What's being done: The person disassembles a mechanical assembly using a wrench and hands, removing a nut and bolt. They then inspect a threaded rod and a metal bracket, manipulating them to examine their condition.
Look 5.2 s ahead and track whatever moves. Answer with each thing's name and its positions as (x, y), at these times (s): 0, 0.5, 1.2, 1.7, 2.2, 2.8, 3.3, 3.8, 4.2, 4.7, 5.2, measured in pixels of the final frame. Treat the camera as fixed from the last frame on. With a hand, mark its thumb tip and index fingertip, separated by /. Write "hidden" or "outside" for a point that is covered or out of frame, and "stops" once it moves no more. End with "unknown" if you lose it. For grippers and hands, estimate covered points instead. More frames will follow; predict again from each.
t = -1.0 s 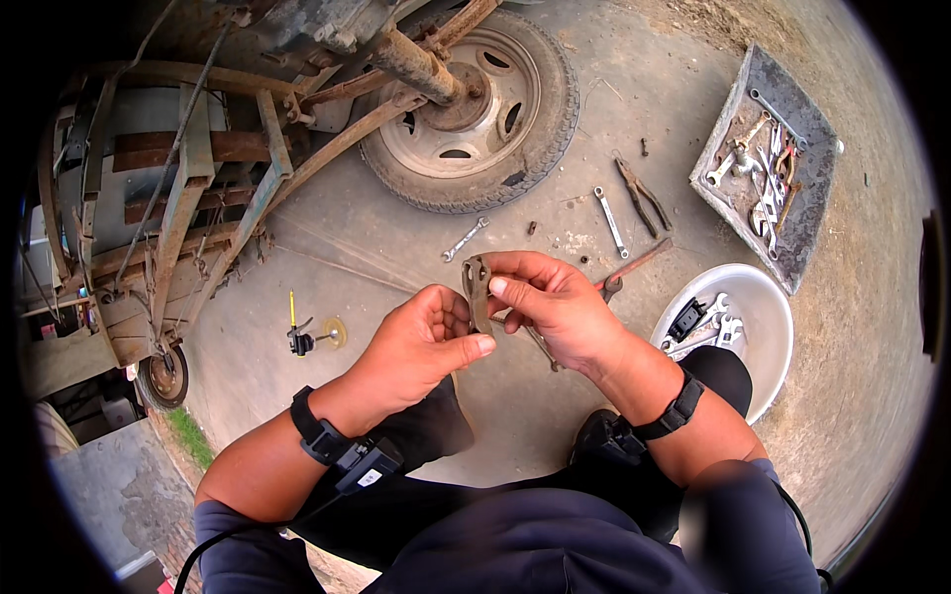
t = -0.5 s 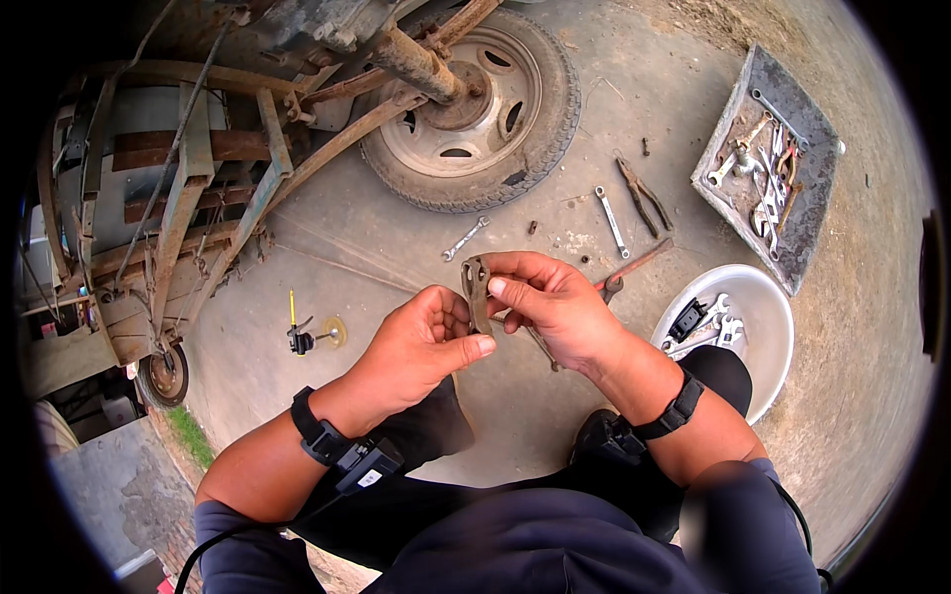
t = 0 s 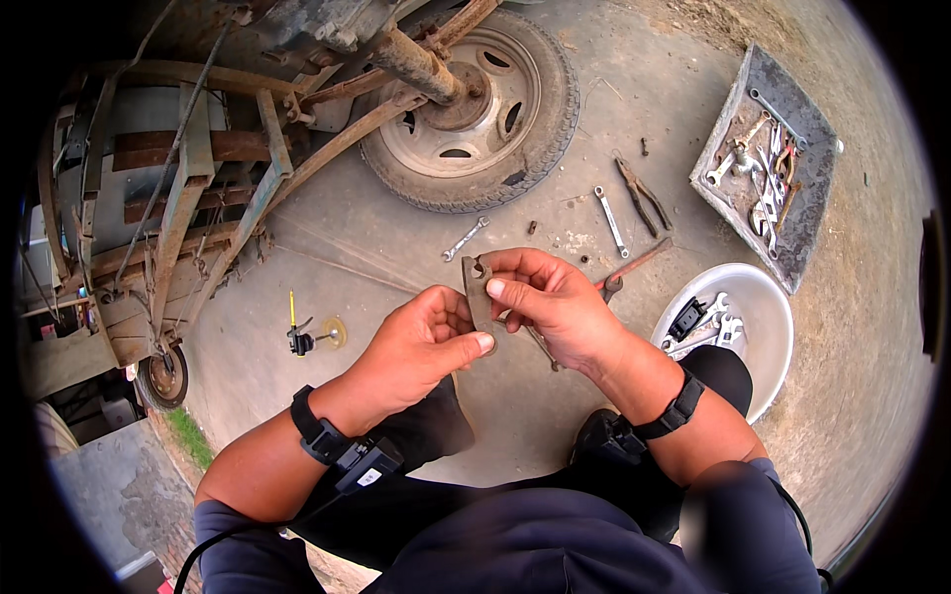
rusty metal bracket: (478, 294) (475, 291) (477, 287) (480, 291) (484, 298) (490, 298) stops
left hand: (489, 338)/(473, 323) (482, 336)/(467, 319) (463, 312)/(469, 327) (475, 331)/(486, 336) (486, 341)/(487, 344) (499, 350)/(487, 347) (507, 358)/(490, 344) (511, 360)/(500, 334) (511, 357)/(501, 330) (513, 356)/(502, 327) (514, 354)/(506, 322)
right hand: (491, 285)/(477, 268) (490, 284)/(477, 266) (506, 269)/(473, 253) (507, 261)/(486, 258) (506, 263)/(484, 264) (520, 261)/(491, 263) (518, 268)/(480, 268) stops

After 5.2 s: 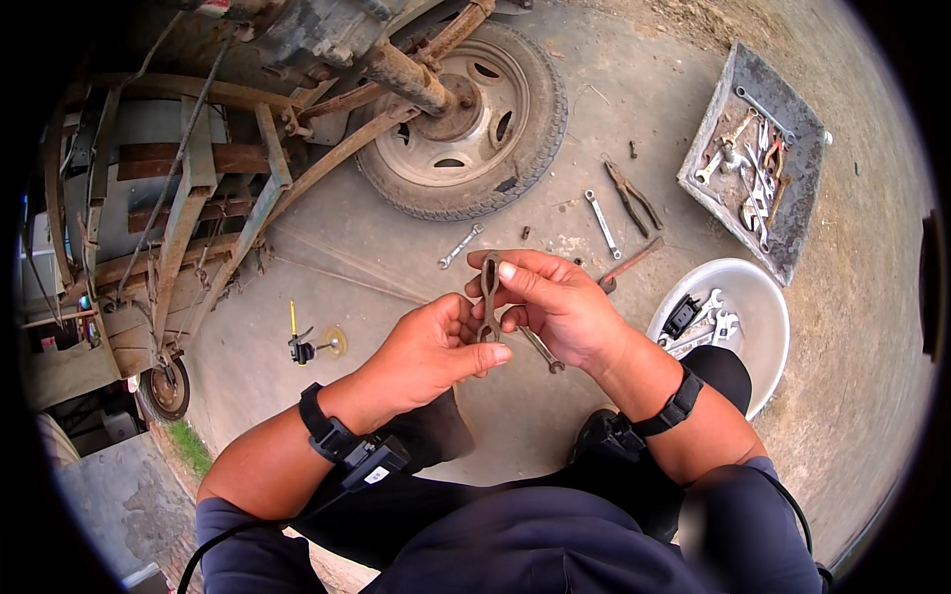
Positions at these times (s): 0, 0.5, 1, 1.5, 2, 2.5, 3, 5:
rusty metal bracket: (490, 298) (490, 294) (478, 284) (478, 287) (474, 286) (465, 263) (456, 263) (468, 267)
left hand: (507, 351)/(500, 321) (480, 312)/(469, 283) (464, 296)/(464, 269) (460, 294)/(464, 274) (448, 285)/(452, 266) (431, 254)/(435, 239) (417, 238)/(428, 230) (434, 262)/(456, 211)
right hand: (503, 266)/(472, 261) (494, 276)/(484, 253) (480, 300)/(483, 267) (470, 307)/(482, 269) (475, 311)/(483, 281) (478, 304)/(480, 282) (472, 304)/(462, 287) (479, 315)/(494, 274)

